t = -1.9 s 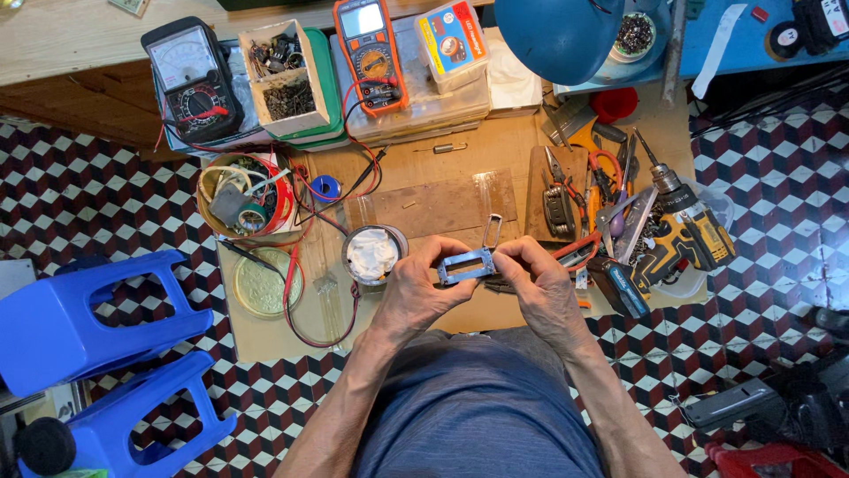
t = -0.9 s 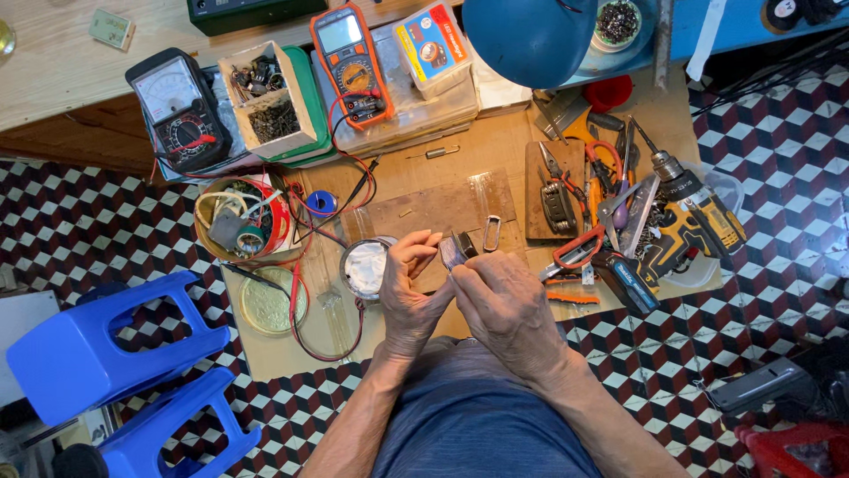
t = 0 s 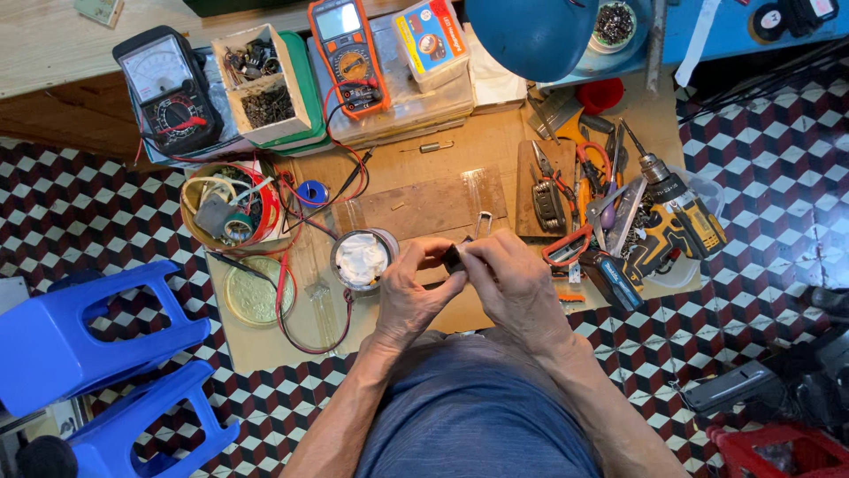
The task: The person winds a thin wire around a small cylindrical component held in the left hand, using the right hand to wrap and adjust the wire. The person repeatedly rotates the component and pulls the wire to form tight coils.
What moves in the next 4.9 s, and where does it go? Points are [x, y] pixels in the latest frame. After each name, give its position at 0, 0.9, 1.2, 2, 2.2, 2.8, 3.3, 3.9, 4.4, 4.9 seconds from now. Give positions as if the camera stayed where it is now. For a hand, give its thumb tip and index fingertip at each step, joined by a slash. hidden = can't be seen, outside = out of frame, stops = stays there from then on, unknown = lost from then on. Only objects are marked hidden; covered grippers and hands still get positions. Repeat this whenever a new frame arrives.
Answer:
small black rectangular component with thin wire: [455, 258] [459, 254] [458, 250] [472, 187] [473, 180] [466, 180] [460, 179] [455, 177] [434, 168] [438, 171]
left hand: [465, 273]/[447, 247] [470, 264]/[456, 244] [468, 258]/[453, 240] [492, 194]/[472, 174] [494, 186]/[475, 168] [488, 189]/[473, 170] [483, 186]/[471, 169] [478, 184]/[467, 164] [455, 174]/[444, 156] [456, 179]/[446, 159]
right hand: [465, 259]/[470, 253] [495, 233]/[487, 239] [497, 228]/[488, 232] [515, 164]/[504, 171] [514, 160]/[505, 165] [510, 159]/[500, 166] [505, 161]/[497, 167] [504, 161]/[495, 168] [494, 175]/[488, 182] [515, 159]/[505, 162]

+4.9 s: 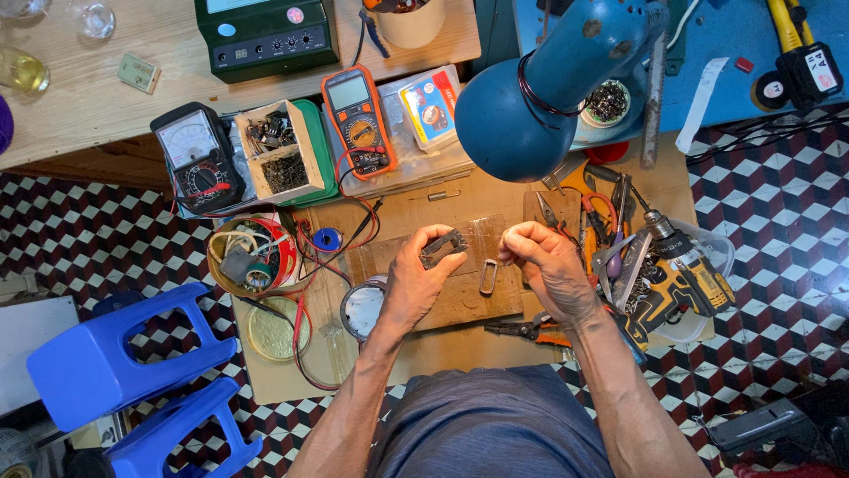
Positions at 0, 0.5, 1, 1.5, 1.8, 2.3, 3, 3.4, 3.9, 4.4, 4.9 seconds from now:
small black rectangular component with thin wire: [443, 247] [432, 246] [433, 247] [439, 249] [447, 252] [456, 256] [452, 256] [454, 256] [455, 257] [463, 254] [466, 261]
left hand: [460, 256]/[451, 234] [450, 254]/[439, 233] [451, 255]/[441, 235] [458, 259]/[446, 238] [468, 263]/[457, 241] [476, 267]/[467, 244] [471, 268]/[463, 246] [476, 265]/[466, 242] stops
right hand: [517, 239]/[508, 239] [495, 257]/[491, 249] [484, 269]/[479, 272] [485, 248]/[482, 245] [483, 247]/[481, 245] [510, 239]/[504, 236] [503, 241]/[496, 241] [509, 242]/[501, 244] [513, 242]/[505, 244] [504, 257]/[495, 258] [505, 262]/[493, 260]

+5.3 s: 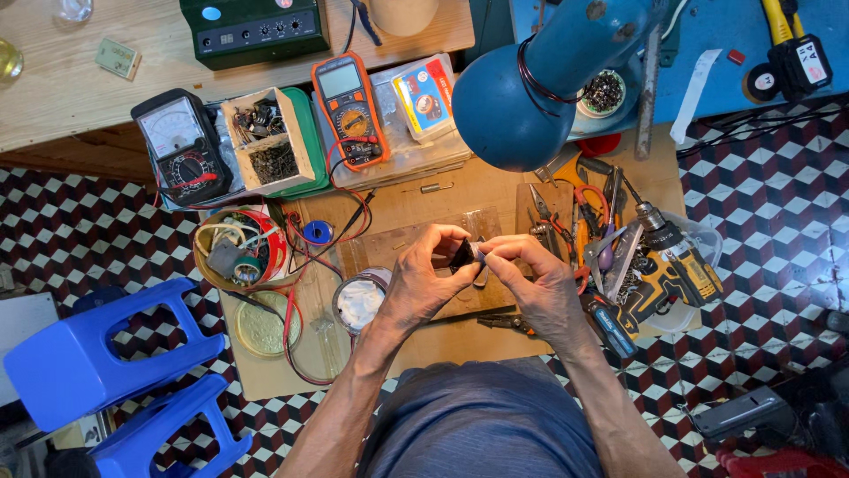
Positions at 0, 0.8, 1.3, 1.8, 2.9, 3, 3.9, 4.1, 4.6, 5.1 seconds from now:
small black rectangular component with thin wire: [463, 255] [463, 256] [465, 262] [465, 262] [468, 268] [468, 267] [477, 267] [480, 268] [487, 264] [484, 270]
left hand: [476, 265]/[463, 236] [475, 262]/[458, 241] [478, 268]/[470, 244] [479, 273]/[468, 251] [476, 278]/[470, 255] [478, 278]/[471, 254] [484, 279]/[471, 232] [484, 280]/[472, 234] [496, 270]/[478, 226] [492, 280]/[474, 224]
right hand: [493, 264]/[487, 258] [499, 245]/[492, 248] [502, 241]/[493, 241] [503, 251]/[492, 241] [494, 253]/[485, 251] [495, 252]/[487, 252] [507, 245]/[499, 250] [509, 244]/[500, 249] [513, 243]/[505, 241] [508, 250]/[500, 248]

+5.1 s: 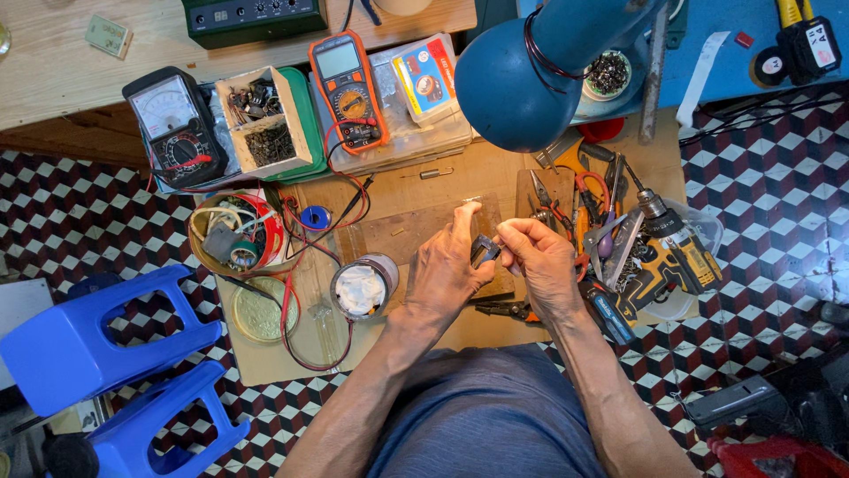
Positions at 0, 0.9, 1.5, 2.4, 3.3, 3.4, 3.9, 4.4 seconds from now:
left hand: [492, 261]/[475, 204] [487, 264]/[472, 214] [490, 267]/[476, 215] [489, 268]/[477, 217] [487, 267]/[475, 219] [487, 267]/[475, 219] [487, 267]/[478, 231] [484, 270]/[476, 242]

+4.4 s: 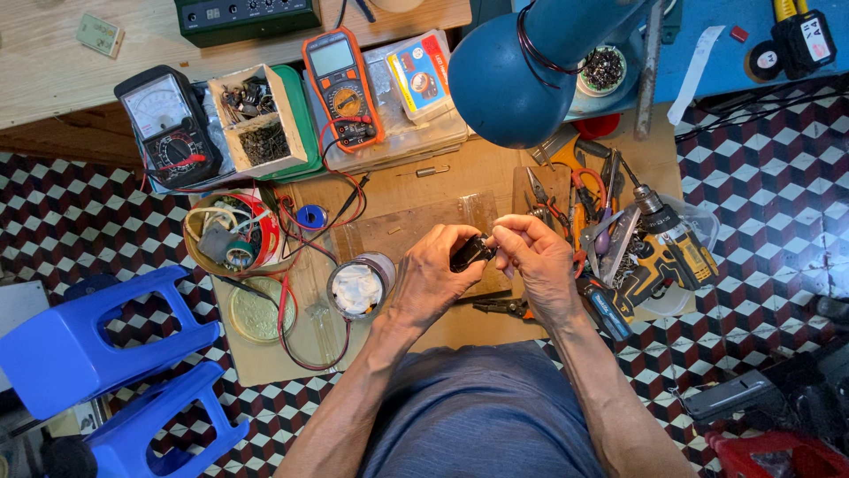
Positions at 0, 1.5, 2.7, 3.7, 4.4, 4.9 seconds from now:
right hand: [503, 233]/[496, 225] [513, 236]/[493, 236] [512, 241]/[503, 242] [512, 245]/[497, 240] [508, 241]/[500, 238] [507, 255]/[504, 248]

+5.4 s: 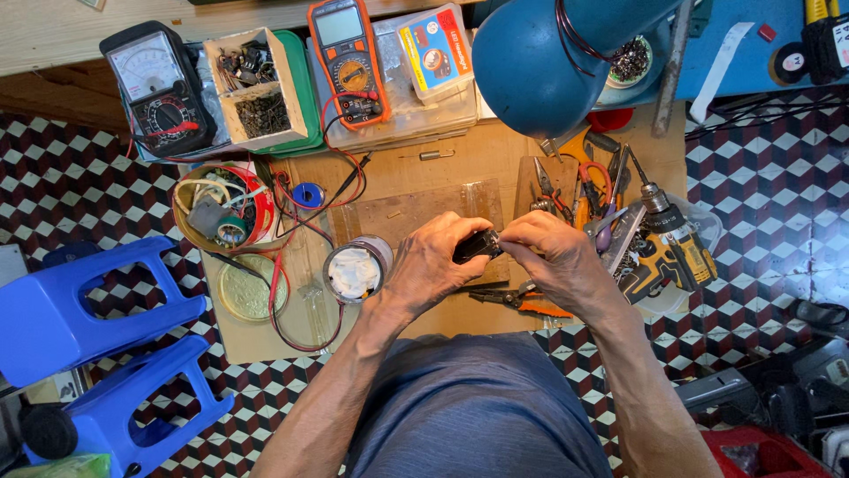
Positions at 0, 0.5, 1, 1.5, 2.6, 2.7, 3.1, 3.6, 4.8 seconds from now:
small black rectangular component with thin wire: [478, 246] [475, 250] [502, 215] [507, 196] [487, 202] [487, 201] [488, 206] stops
left hand: [483, 256]/[487, 228] [484, 264]/[493, 233] [505, 229]/[513, 195] [510, 211]/[516, 178] [496, 215]/[502, 180] [496, 214]/[502, 181] [497, 217]/[504, 184] [497, 220]/[505, 185] [499, 222]/[498, 183]
right hand: [504, 248]/[501, 239] [508, 257]/[504, 251] [530, 214]/[524, 213] [530, 191]/[533, 179] [516, 200]/[514, 197] [515, 201]/[513, 196] [516, 205]/[516, 200] [515, 207]/[517, 206] [521, 194]/[519, 190]

